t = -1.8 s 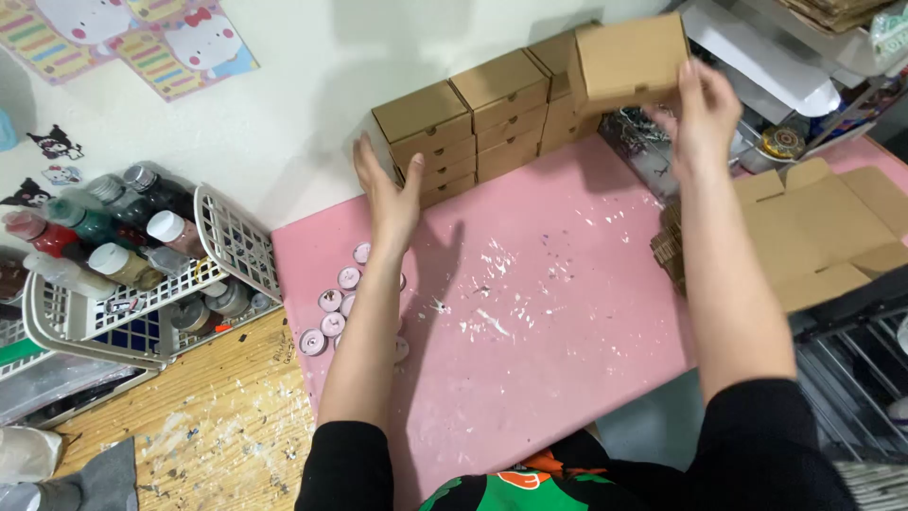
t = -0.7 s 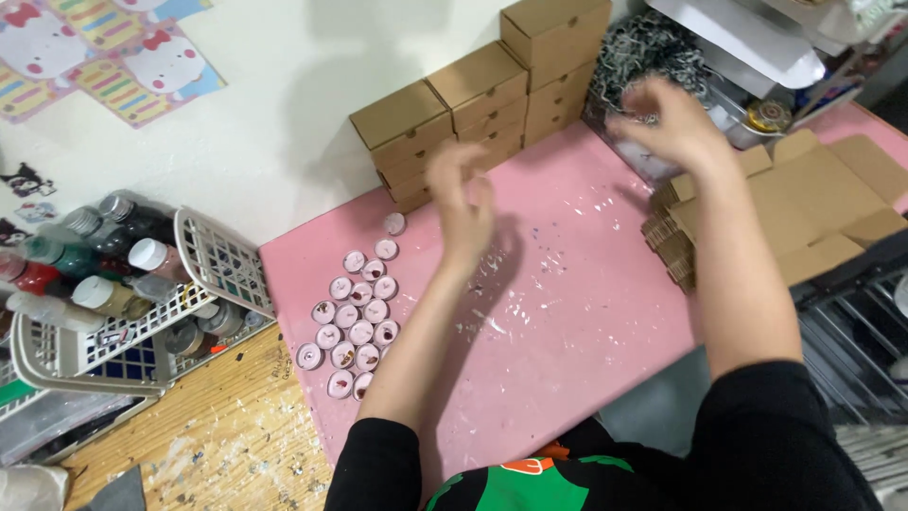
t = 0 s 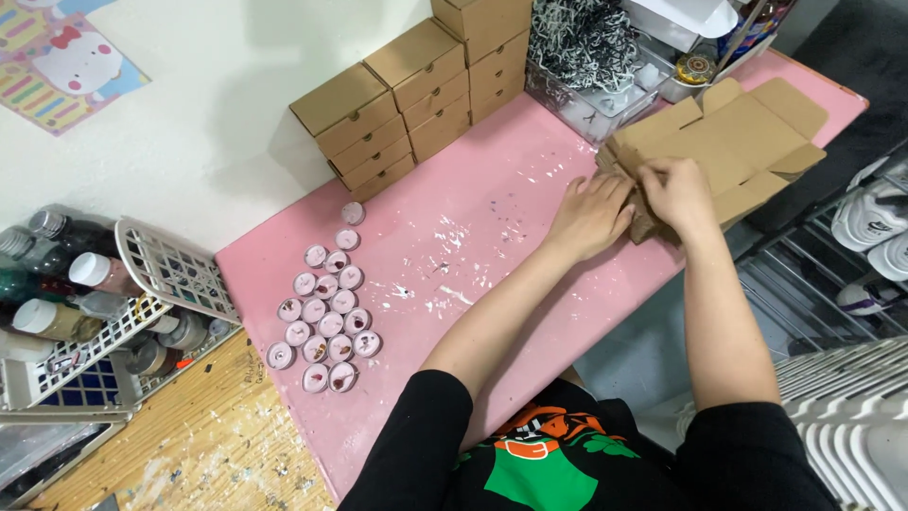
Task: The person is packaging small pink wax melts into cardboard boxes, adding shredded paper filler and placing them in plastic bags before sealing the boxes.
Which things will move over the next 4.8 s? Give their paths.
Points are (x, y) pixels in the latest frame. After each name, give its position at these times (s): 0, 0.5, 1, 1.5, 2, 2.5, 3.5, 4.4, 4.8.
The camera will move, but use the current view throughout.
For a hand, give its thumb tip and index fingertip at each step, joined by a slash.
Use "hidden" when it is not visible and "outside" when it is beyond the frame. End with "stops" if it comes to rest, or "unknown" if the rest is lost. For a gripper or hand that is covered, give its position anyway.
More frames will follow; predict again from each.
foldable brown cardboard box: (721, 153) (557, 131) (471, 220) (472, 236) (504, 239) (482, 207) (488, 205) stops
left hand: (632, 210)/(628, 182) (527, 181)/(493, 120) (429, 224)/(413, 218) (418, 229)/(419, 218) (483, 308)/(446, 207) (468, 249)/(432, 208) (472, 256)/(434, 224) (502, 182)/(496, 153) (566, 114)/(564, 87)
right hand: (640, 176)/(642, 168) (572, 218)/(568, 207) (545, 214)/(539, 193) (523, 268)/(524, 198) (541, 231)/(548, 193) (522, 241)/(533, 189) (518, 246)/(542, 197) (610, 88)/(627, 44) (590, 87)/(589, 65)

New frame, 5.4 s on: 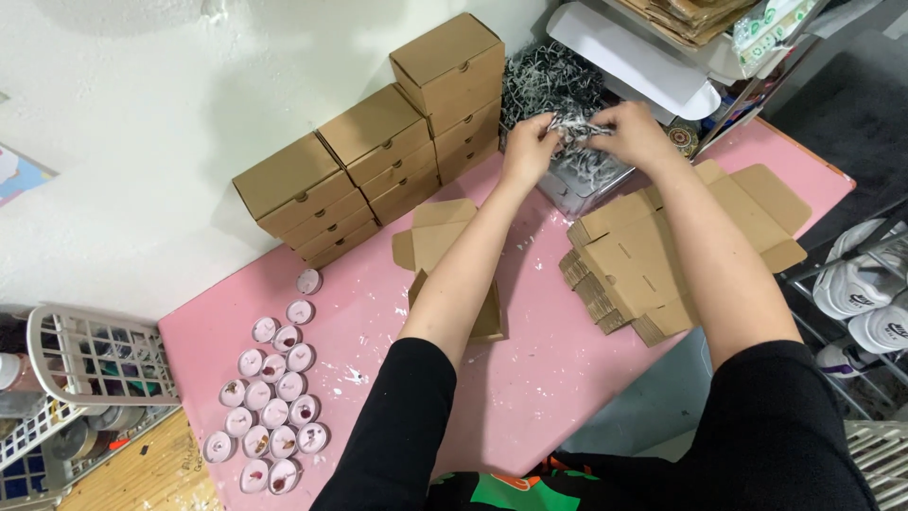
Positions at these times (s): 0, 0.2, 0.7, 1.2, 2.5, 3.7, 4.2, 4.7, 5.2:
clump of black and white shredded paper: (572, 131) (569, 127) (524, 125) (437, 150) (456, 312) (455, 310) (436, 331) stops
small clear plastic bag: hidden hidden hidden hidden hidden (573, 153) (482, 245) (405, 354) (395, 366)
left hand: (558, 128)/(560, 121) (550, 126)/(556, 121) (505, 110)/(512, 105) (428, 115)/(440, 116) (459, 324)/(461, 308) (462, 324)/(449, 279) (425, 311)/(401, 264) (385, 355)/(374, 343) (382, 343)/(374, 333)
right hand: (588, 147)/(589, 133) (567, 154)/(572, 103) (555, 150)/(559, 88) (580, 132)/(589, 119) (576, 190)/(587, 172) (597, 142)/(594, 139) (497, 231)/(503, 231) (413, 331)/(414, 324) (413, 340)/(394, 323)

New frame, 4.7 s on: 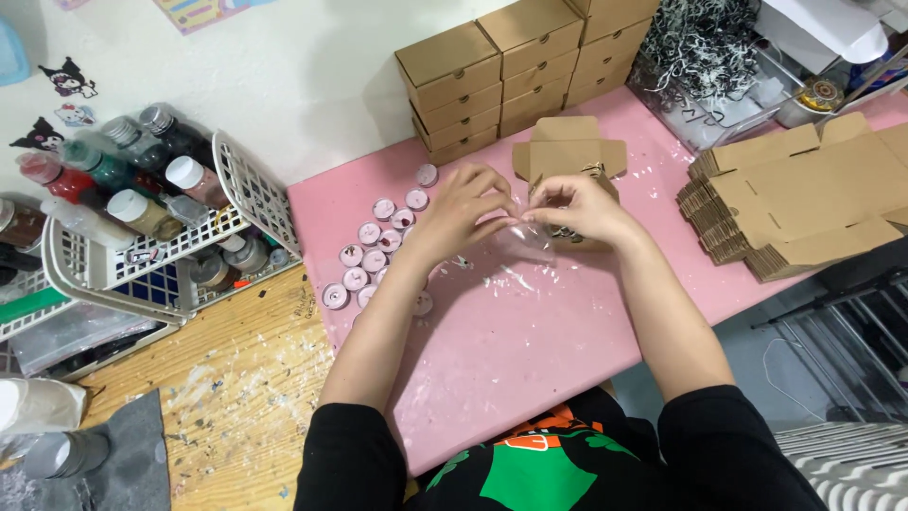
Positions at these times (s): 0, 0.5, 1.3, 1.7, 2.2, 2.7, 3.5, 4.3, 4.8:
small clear plastic bag: (525, 234) (511, 244) (496, 226) (484, 187) (483, 188) (463, 175) (433, 141) (522, 235) (526, 201)
small round pink wax melt: (417, 199) (417, 199) hidden hidden hidden hidden (465, 201) (519, 190) (527, 191)
left hand: (512, 226)/(507, 211) (508, 217)/(501, 208) (482, 193)/(481, 191) (459, 164)/(450, 165) (454, 160)/(448, 165) (442, 156)/(432, 162) (431, 152)/(419, 148) (514, 222)/(512, 211) (519, 180)/(513, 174)
right hand: (531, 219)/(532, 214) (531, 226)/(517, 207) (528, 245)/(525, 246) (513, 247)/(510, 228) (514, 229)/(504, 223) (514, 236)/(513, 224) (462, 221)/(463, 195) (538, 207)/(501, 180) (547, 209)/(533, 179)

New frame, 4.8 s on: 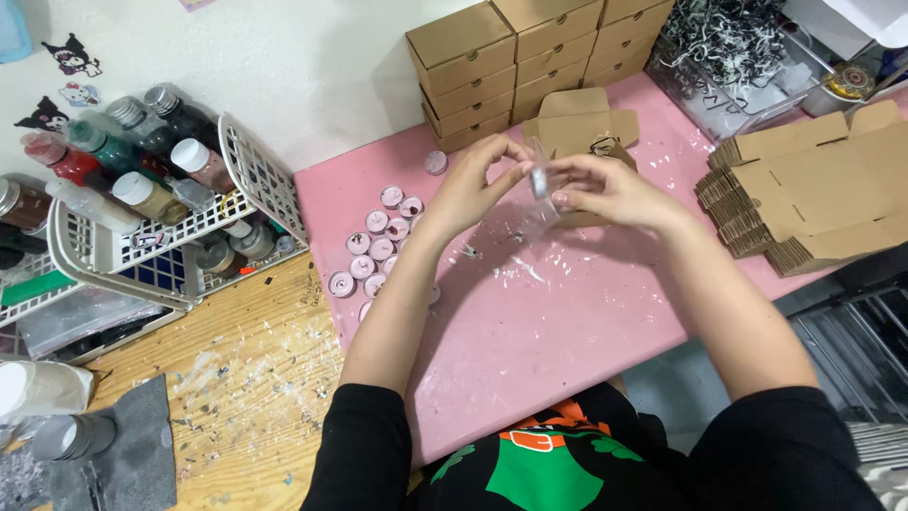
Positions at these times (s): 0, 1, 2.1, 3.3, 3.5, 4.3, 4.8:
foldable brown cardboard box: (585, 153) (585, 153) (585, 153) (588, 177) (593, 181) (597, 186) (587, 178)
clump of black and white shredded paper: (603, 153) (603, 153) (603, 153) (604, 171) (607, 177) (612, 179) (602, 174)
small clear plastic bag: (538, 192) (561, 166) (588, 172) (584, 204) (589, 210) (590, 203) (578, 202)
small round pink wax melt: (539, 182) (557, 177) (584, 171) (578, 207) (583, 212) (584, 207) (581, 203)
left hand: (532, 170)/(525, 164) (551, 195)/(550, 159) (547, 167)/(551, 163) (572, 244)/(542, 171) (576, 249)/(546, 175) (583, 242)/(534, 172) (582, 239)/(522, 168)
right hand: (559, 201)/(545, 170) (583, 182)/(574, 166) (628, 164)/(626, 161) (629, 175)/(619, 175) (632, 174)/(622, 175) (643, 165)/(654, 156) (621, 188)/(613, 169)

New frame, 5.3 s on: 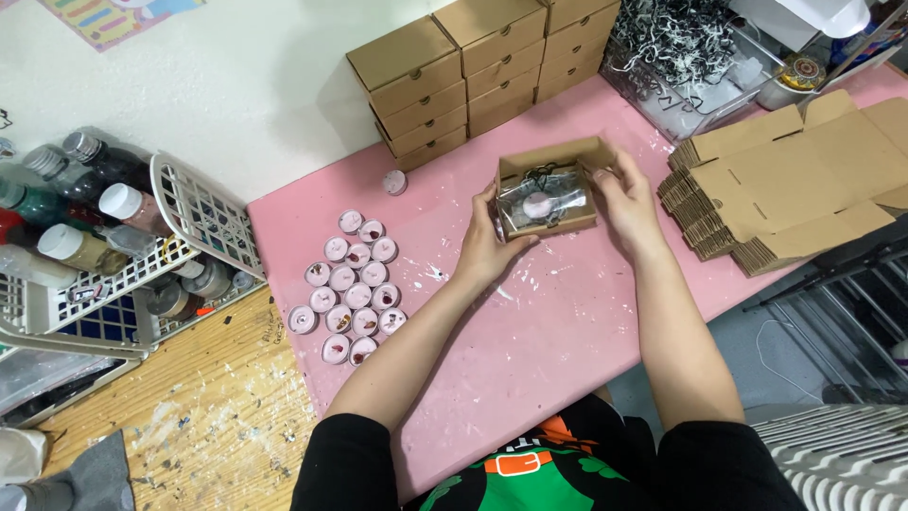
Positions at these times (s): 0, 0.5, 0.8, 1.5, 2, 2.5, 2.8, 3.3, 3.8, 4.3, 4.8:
foldable brown cardboard box: (546, 192) (536, 192) (529, 188) (528, 191) (529, 193) (528, 190) (527, 175) (534, 173) (521, 145) (466, 6) outside
small clear plastic bag: (542, 203) (532, 199) (527, 196) (524, 198) hidden hidden hidden hidden hidden hidden hidden
small round pink wax melt: (538, 206) (527, 201) (521, 197) (517, 197) hidden hidden hidden hidden hidden hidden hidden
left hand: (538, 239)/(493, 186) (528, 233)/(481, 169) (520, 229)/(474, 170) (518, 227)/(475, 173) (494, 198)/(483, 170) (498, 202)/(484, 180) (494, 196)/(478, 164) (519, 216)/(473, 166) (517, 196)/(457, 137) (472, 45)/outside (461, 36)/outside
right hand: (598, 174)/(605, 139) (573, 201)/(581, 161) (569, 220)/(577, 147) (558, 222)/(569, 153) (563, 205)/(563, 171) (560, 190)/(558, 173) (566, 184)/(565, 155) (586, 170)/(583, 155) (613, 143)/(594, 133) outside outside

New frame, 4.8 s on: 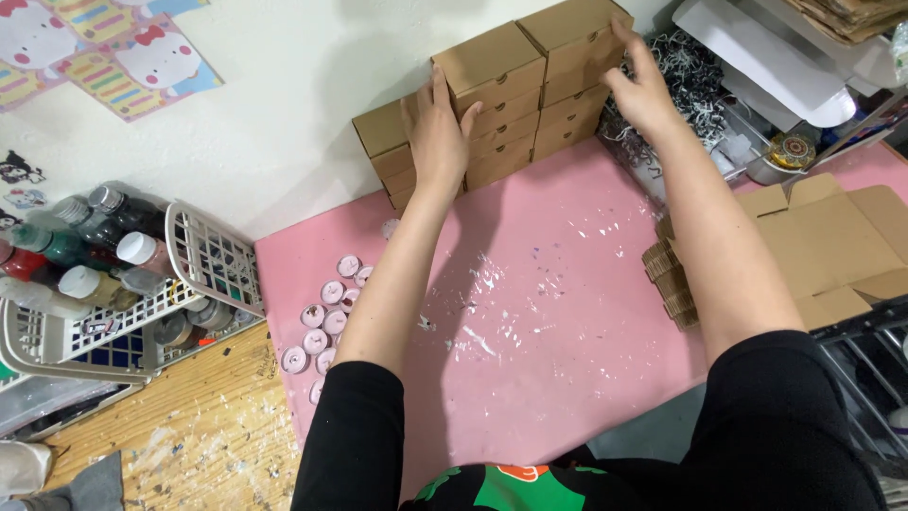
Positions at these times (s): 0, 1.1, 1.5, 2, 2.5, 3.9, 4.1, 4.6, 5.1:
foldable brown cardboard box: (490, 71) (511, 96) stops
foldable brown cardboard box: (797, 253) (817, 246) (825, 207) (534, 259) (536, 275) (536, 282) (536, 271) (536, 267) (538, 264)
left hand: (480, 105)/(434, 64) (699, 292)/(705, 259) (706, 274)/(707, 258) (524, 286)/(489, 225) (517, 305)/(488, 246) (515, 363)/(509, 262) (517, 333)/(503, 255) (517, 324)/(511, 298) (517, 325)/(510, 307)
right hand: (606, 75)/(618, 16) (708, 256)/(712, 247) (754, 261)/(758, 255) (553, 327)/(547, 319) (605, 314)/(597, 247) (574, 317)/(572, 260) (583, 297)/(576, 260) (569, 323)/(567, 298) (561, 328)/(567, 313)

